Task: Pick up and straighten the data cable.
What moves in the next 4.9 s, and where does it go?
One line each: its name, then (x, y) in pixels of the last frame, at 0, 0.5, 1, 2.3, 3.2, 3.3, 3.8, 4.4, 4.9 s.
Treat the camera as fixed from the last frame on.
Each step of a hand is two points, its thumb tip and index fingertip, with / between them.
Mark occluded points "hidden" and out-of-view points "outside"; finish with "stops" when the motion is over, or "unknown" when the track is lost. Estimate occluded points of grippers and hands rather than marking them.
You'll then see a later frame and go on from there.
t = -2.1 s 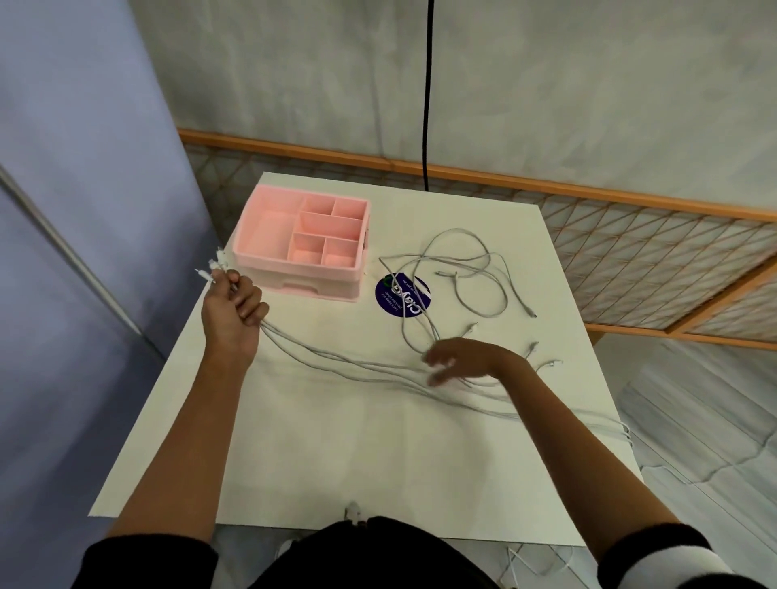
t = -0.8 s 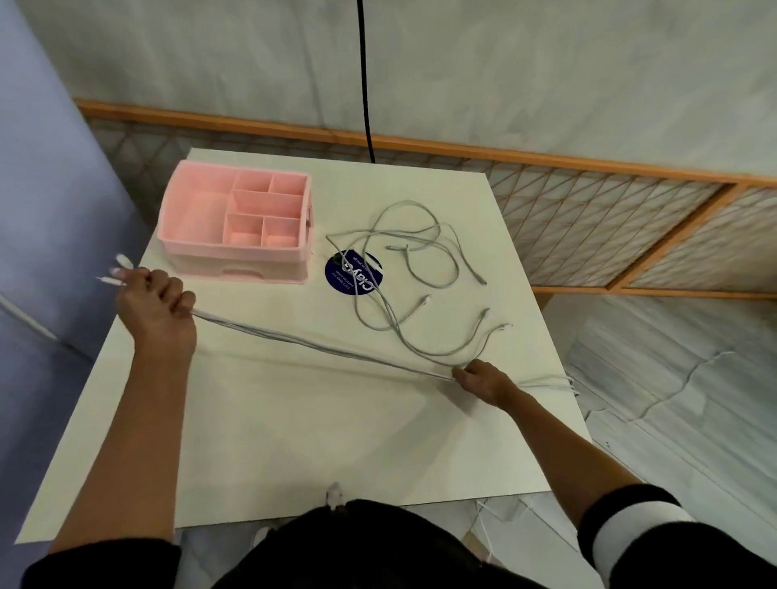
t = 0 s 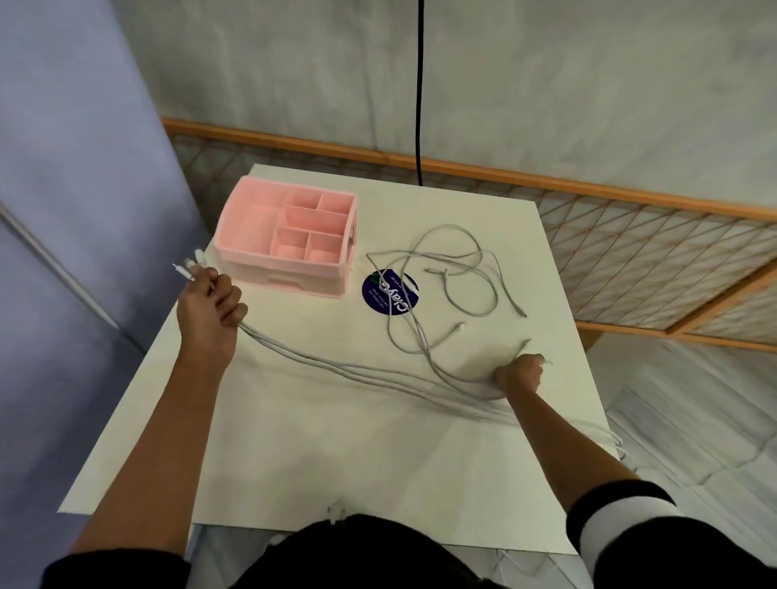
bundle of white data cables: (370, 376) (374, 376) (384, 381) (354, 354) (342, 352) (338, 349) (375, 380) (389, 386) (383, 380)
white data cable: (395, 291) (394, 290) (411, 312) (412, 342) (460, 367) (464, 368) (445, 362) (376, 298) (374, 283)
left hand: (206, 266)/(215, 278) (221, 253)/(241, 268) (260, 245)/(274, 254) (184, 247)/(190, 254) (152, 253)/(169, 259) (144, 253)/(157, 259) (275, 247)/(287, 257) (350, 267)/(356, 287) (310, 250)/(320, 270)
right hand: (502, 372)/(525, 365) (509, 272)/(506, 271) (343, 237)/(342, 227) (378, 342)/(400, 360) (438, 379)/(453, 394) (454, 383)/(453, 392) (432, 368)/(434, 380) (389, 305)/(391, 319) (437, 293)/(434, 292)

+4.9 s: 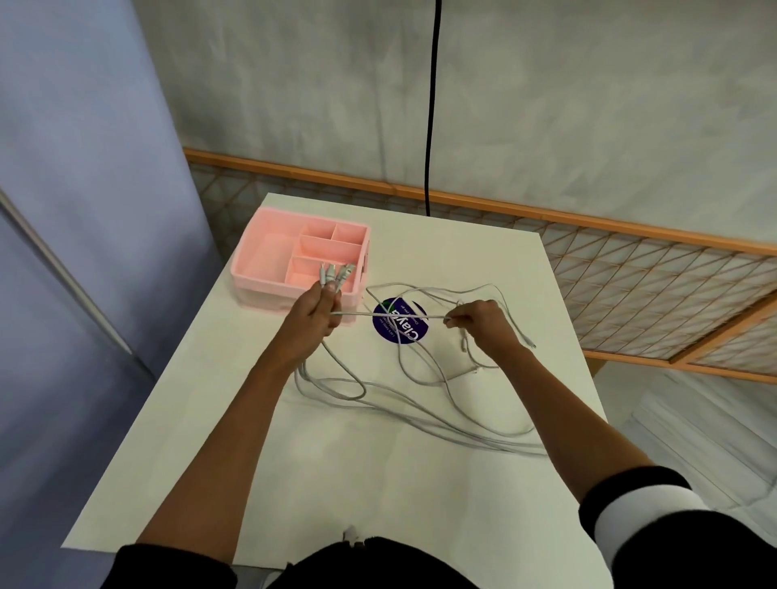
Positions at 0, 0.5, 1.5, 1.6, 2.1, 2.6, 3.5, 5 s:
bundle of white data cables: (401, 414) (400, 413) (397, 411) (396, 411) (388, 405) (392, 407) (404, 422) (425, 430)
white data cable: (388, 315) (363, 298) (363, 296) (361, 304) (345, 303) (345, 303) (387, 344) (426, 372)
left hand: (331, 283)/(340, 303) (303, 262)/(316, 282) (294, 262)/(309, 284) (294, 264)/(309, 285) (275, 257)/(291, 275) (284, 258)/(301, 275) (338, 298)/(339, 320) (382, 329)/(380, 348)
right hand: (450, 324)/(447, 323) (482, 324)/(481, 324) (536, 320)/(546, 317) (529, 343)/(542, 343) (540, 377)/(535, 371) (541, 377)/(556, 378) (611, 416)/(610, 415) (492, 385)/(490, 404)

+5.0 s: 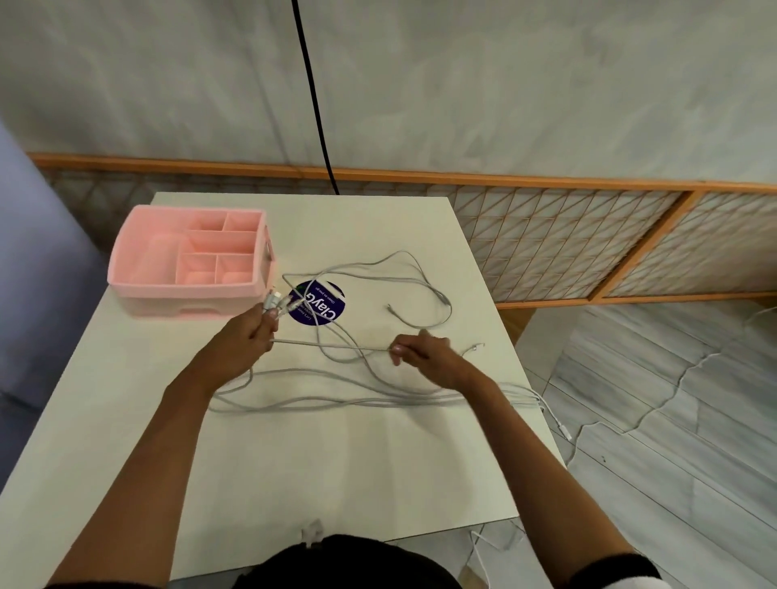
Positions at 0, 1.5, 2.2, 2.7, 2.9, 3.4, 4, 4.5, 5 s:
bundle of white data cables: (334, 402) (268, 384) (265, 397) (278, 394) (284, 394) (296, 395) (294, 392) (262, 392) (265, 391)
white data cable: (328, 346) (266, 368) hidden hidden hidden hidden hidden hidden hidden
white data cable: (297, 277) (297, 277) (297, 277) (298, 275) (292, 276) (287, 288) (278, 286) (336, 321) (375, 372)
left hand: (273, 311)/(275, 331) (92, 247)/(109, 266) (21, 293)/(43, 308) (64, 278)/(93, 299) (88, 269)/(112, 289) (151, 263)/(166, 273) (131, 260)/(135, 264) (50, 328)/(44, 333) (48, 341)/(48, 342)
right hand: (397, 346)/(397, 364) (178, 335)/(176, 342) (370, 403)/(375, 414) (448, 367)/(458, 367) (427, 308)/(425, 305) (255, 234)/(256, 226) (184, 303)/(193, 328) (282, 358)/(298, 375) (356, 375)/(360, 391)

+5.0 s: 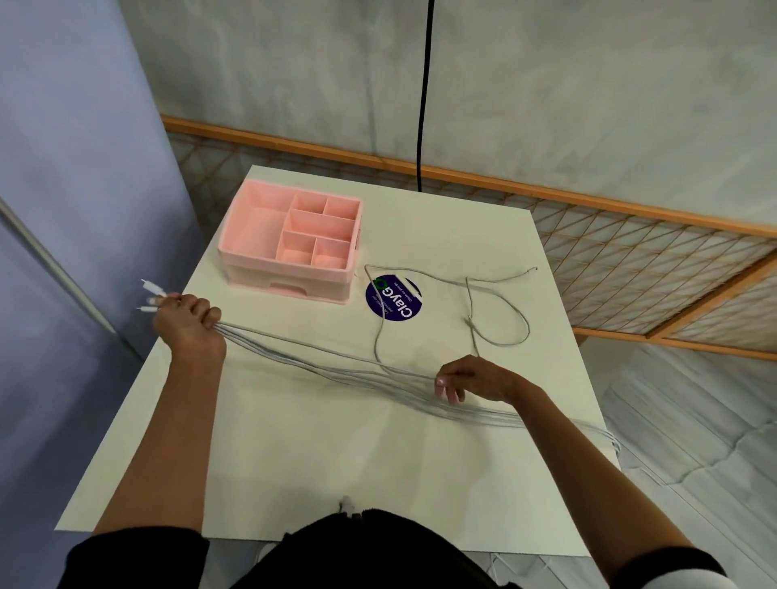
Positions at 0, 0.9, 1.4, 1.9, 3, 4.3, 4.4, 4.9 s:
bundle of white data cables: (352, 379) (357, 375) (346, 368) (397, 394) (388, 388) (388, 394) (381, 393) (358, 384)
white data cable: (449, 379) (459, 380) (454, 366) (392, 314) (366, 296) (361, 366) (360, 363) (361, 358)
left hand: (175, 297)/(180, 298) (180, 297)/(185, 296) (161, 289)/(163, 289) (347, 280)/(358, 278) (281, 253)/(297, 268) (270, 273)/(284, 297) (252, 271)/(269, 294) (190, 271)/(193, 280)
right hand: (438, 380)/(440, 396) (482, 400)/(474, 395) (496, 388)/(495, 384) (406, 323)/(406, 317) (500, 330)/(491, 322) (525, 365)/(508, 356) (475, 354)/(462, 353) (437, 363)/(422, 359)

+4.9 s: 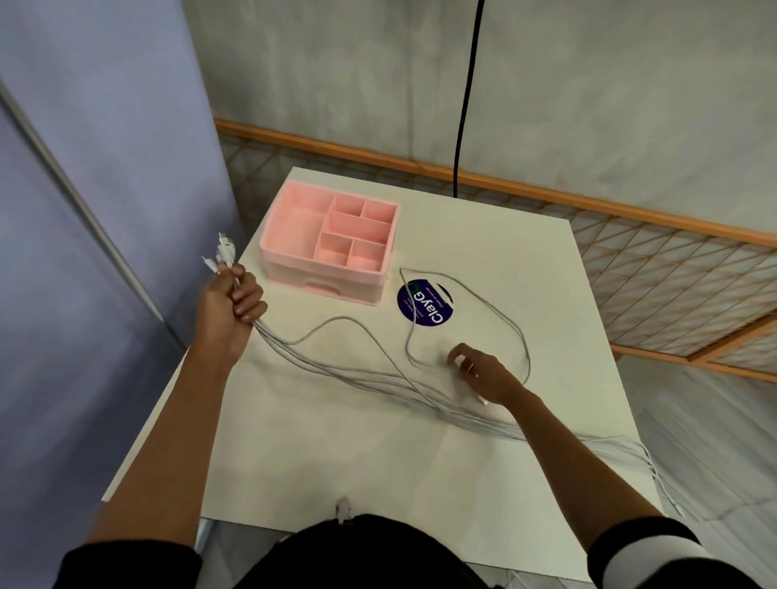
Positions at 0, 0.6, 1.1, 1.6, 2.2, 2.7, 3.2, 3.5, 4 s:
white data cable: (453, 279) (453, 279) (453, 279) (453, 280) (485, 306) (453, 293) (445, 311) (465, 346) (482, 363)
left hand: (236, 267)/(240, 276) (231, 262)/(232, 268) (221, 272)/(223, 276) (229, 267)/(232, 272) (281, 248)/(299, 262) (306, 248)/(327, 245) (233, 242)/(252, 258) (219, 250)/(235, 262) (223, 250)/(242, 263)
right hand: (466, 372)/(452, 366) (392, 357)/(388, 377) (501, 413)/(510, 419) (474, 369)/(471, 369) (378, 251)/(382, 241) (310, 248)/(325, 241) (361, 324)/(367, 348) (410, 355)/(420, 376) (451, 368)/(446, 376)

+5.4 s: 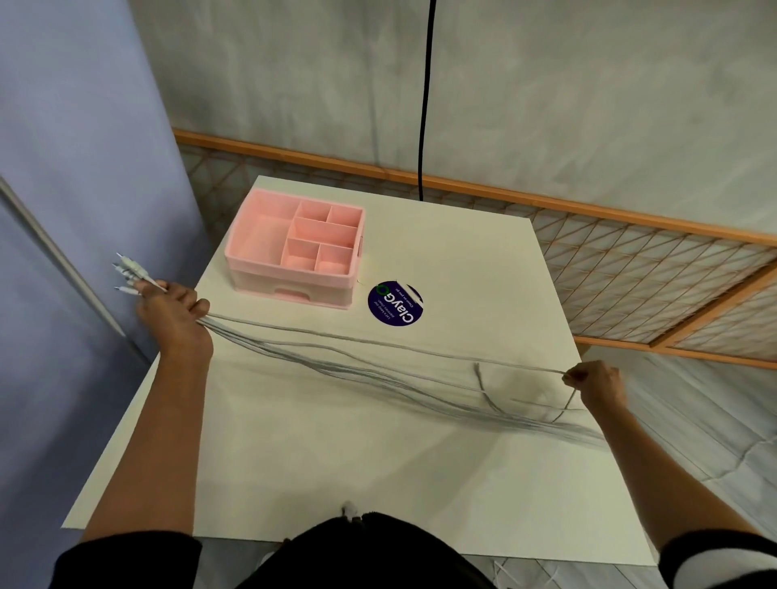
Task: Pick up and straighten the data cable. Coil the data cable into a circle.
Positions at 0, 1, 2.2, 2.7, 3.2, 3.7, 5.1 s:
bundle of white data cables: (346, 372) (392, 393) (392, 387) (392, 390) (405, 393) (404, 392) (363, 363)
white data cable: (401, 347) (388, 302) (401, 307) (413, 324) (433, 339) (447, 363) hidden
left hand: (159, 281)/(169, 286) (380, 300)/(379, 292) (378, 298)/(378, 297) (391, 326)/(391, 331) (387, 319)/(384, 322) (329, 259)/(329, 286) (223, 200)/(248, 224)
right hand: (565, 381)/(567, 379) (405, 306)/(401, 310) (465, 337)/(461, 334) (513, 320)/(520, 321) (634, 393)/(634, 391) (619, 431)/(620, 422) (298, 276)/(326, 310)

